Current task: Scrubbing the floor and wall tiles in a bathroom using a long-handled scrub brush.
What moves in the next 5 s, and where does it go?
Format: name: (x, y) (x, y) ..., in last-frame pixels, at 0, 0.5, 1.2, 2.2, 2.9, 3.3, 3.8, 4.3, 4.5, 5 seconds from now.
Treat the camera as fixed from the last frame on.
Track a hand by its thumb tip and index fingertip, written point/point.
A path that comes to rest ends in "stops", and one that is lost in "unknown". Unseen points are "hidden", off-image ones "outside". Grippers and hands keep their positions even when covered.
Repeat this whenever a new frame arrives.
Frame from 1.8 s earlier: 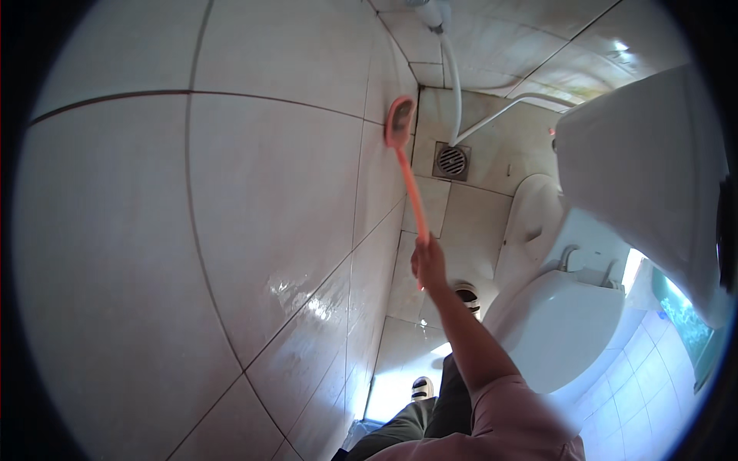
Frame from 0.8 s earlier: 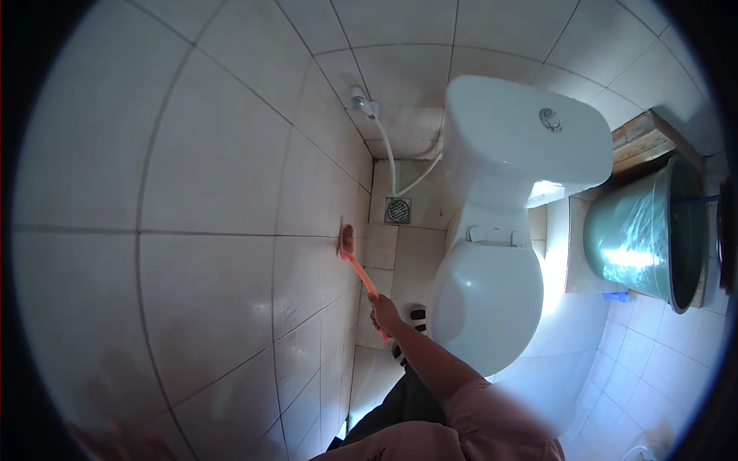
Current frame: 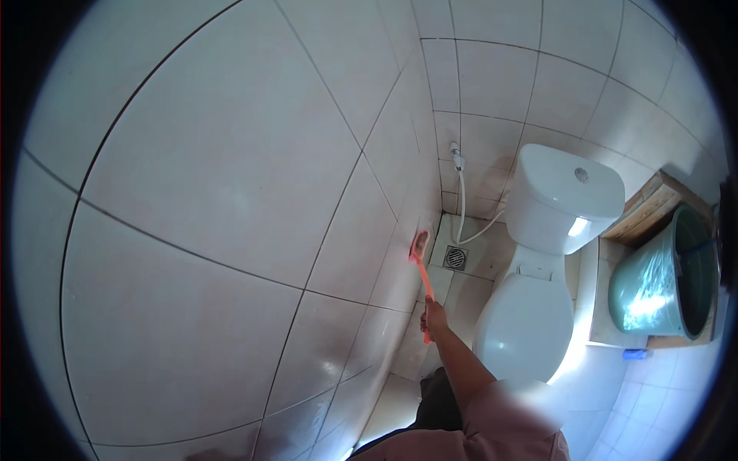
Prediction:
orange long-handled scrub brush: (426, 279) (410, 251) (397, 298) (411, 316) (424, 281) (426, 254) (435, 197) (453, 184) (437, 170) (439, 199)
left hand: (229, 460)/(219, 452) (233, 446)/(226, 436) (243, 446)/(238, 428) (244, 442)/(229, 423) (236, 340)/(207, 280) (239, 321)/(199, 264) (228, 327)/(183, 268) (200, 362)/(152, 314) (195, 371)/(144, 327) (222, 398)/(189, 357)
right hand: (428, 294)/(426, 308) (422, 291)/(417, 306) (418, 331)/(411, 348) (421, 338)/(413, 356) (431, 299)/(423, 318) (437, 276)/(432, 294) (453, 222)/(452, 241) (460, 200)/(460, 218) (457, 195)/(456, 215) (450, 219)/(450, 237)

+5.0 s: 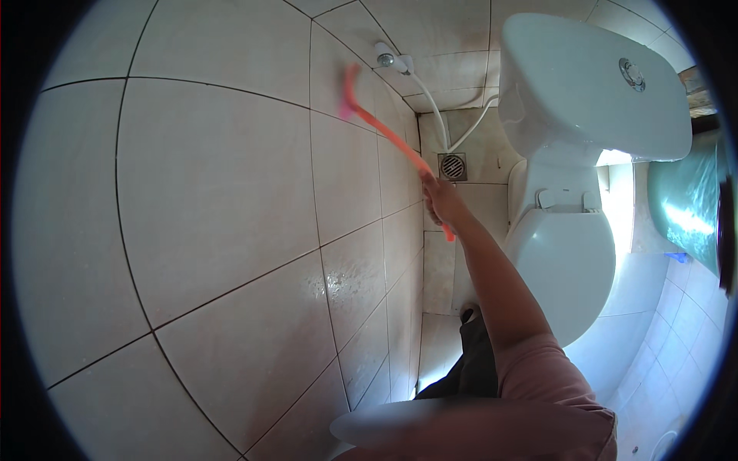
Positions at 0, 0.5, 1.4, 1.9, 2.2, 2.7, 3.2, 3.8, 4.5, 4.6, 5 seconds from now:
orange long-handled scrub brush: (399, 143) (424, 194) (398, 240) (378, 297) (380, 340) (415, 328) (403, 348) (427, 313) (427, 302) (421, 270) (425, 323)
right hand: (425, 171)/(434, 195) (429, 210)/(434, 230) (419, 275)/(419, 290) (414, 326)/(417, 332) (409, 361)/(408, 360) (420, 355)/(419, 356) (417, 371)/(416, 377) (429, 336)/(427, 339) (440, 312)/(436, 328) (438, 292)/(435, 310) (437, 327)/(430, 340)

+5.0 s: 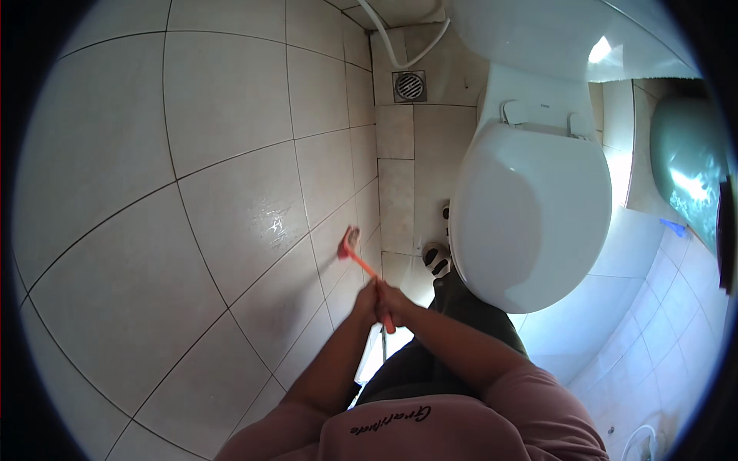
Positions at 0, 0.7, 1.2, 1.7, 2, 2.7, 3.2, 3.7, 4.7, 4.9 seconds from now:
orange long-handled scrub brush: (367, 267) (367, 256) (378, 242) (378, 167) (372, 164) (374, 129) (380, 170) (391, 192) (365, 67) (378, 72)
left hand: (374, 272)/(384, 277) (372, 259)/(386, 267) (393, 251)/(410, 263) (370, 196)/(385, 206) (383, 172)/(398, 182) (383, 155)/(395, 165) (388, 177)/(399, 183) (398, 200)/(409, 204) (375, 76)/(390, 86) (379, 98)/(396, 109)
right hand: (380, 273)/(372, 288) (384, 284)/(383, 290) (387, 269)/(384, 273) (379, 194)/(364, 206) (386, 178)/(380, 191) (384, 154)/(380, 170) (391, 175)/(382, 189) (396, 199)/(387, 210) (380, 79)/(373, 94) (387, 99)/(377, 120)

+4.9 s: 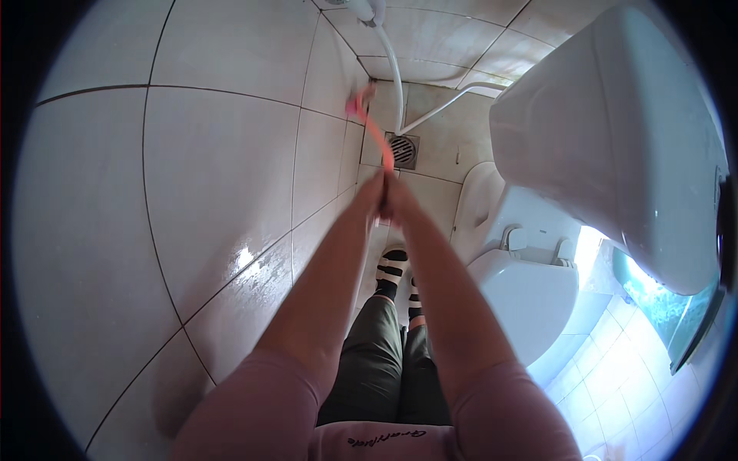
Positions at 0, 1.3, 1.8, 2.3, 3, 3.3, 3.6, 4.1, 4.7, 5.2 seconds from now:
orange long-handled scrub brush: (381, 141) (366, 110) (367, 142) (357, 286) (359, 267) (359, 121) (354, 292) (346, 283) (345, 283) (322, 266)
left hand: (376, 171)/(391, 186) (368, 153)/(385, 174) (368, 168)/(386, 187) (366, 282)/(382, 293) (353, 272)/(372, 285) (362, 192)/(386, 213) (359, 300)/(378, 308) (353, 307)/(372, 317) (352, 312)/(374, 318) (344, 324)/(367, 330)
right hand: (385, 174)/(369, 194) (386, 156)/(364, 184) (378, 176)/(360, 196) (370, 287)/(364, 306) (365, 280)/(353, 300) (381, 204)/(357, 228) (371, 308)/(360, 326) (363, 315)/(355, 336) (363, 322)/(354, 339) (356, 334)/(343, 335)

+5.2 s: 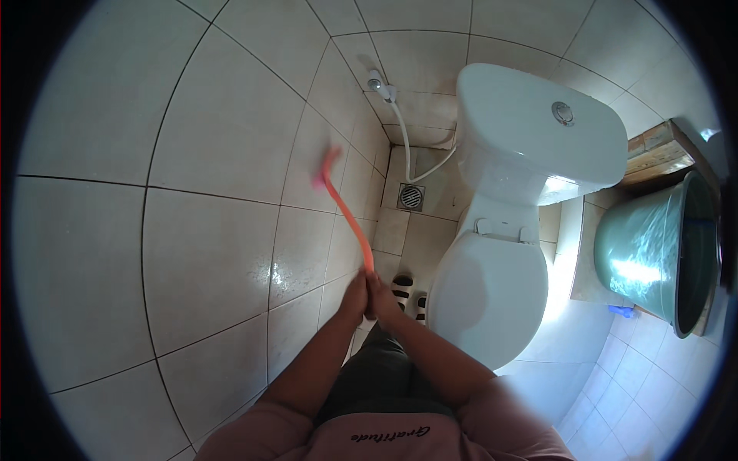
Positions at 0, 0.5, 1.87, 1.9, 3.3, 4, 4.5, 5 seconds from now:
orange long-handled scrub brush: (354, 226) (333, 253) (350, 343) (350, 342) (325, 350) (345, 370) (345, 376) (343, 362)
left hand: (362, 272)/(377, 281) (351, 301)/(368, 309) (354, 367)/(366, 377) (355, 365)/(365, 375) (346, 391)/(354, 394) (353, 398)/(363, 403) (360, 403)/(368, 406) (360, 396)/(369, 400)
right hand: (370, 275)/(360, 286) (361, 307)/(354, 313) (358, 373)/(351, 379) (357, 371)/(350, 376) (346, 390)/(344, 389) (354, 403)/(353, 404) (358, 409)/(358, 405) (357, 403)/(358, 400)

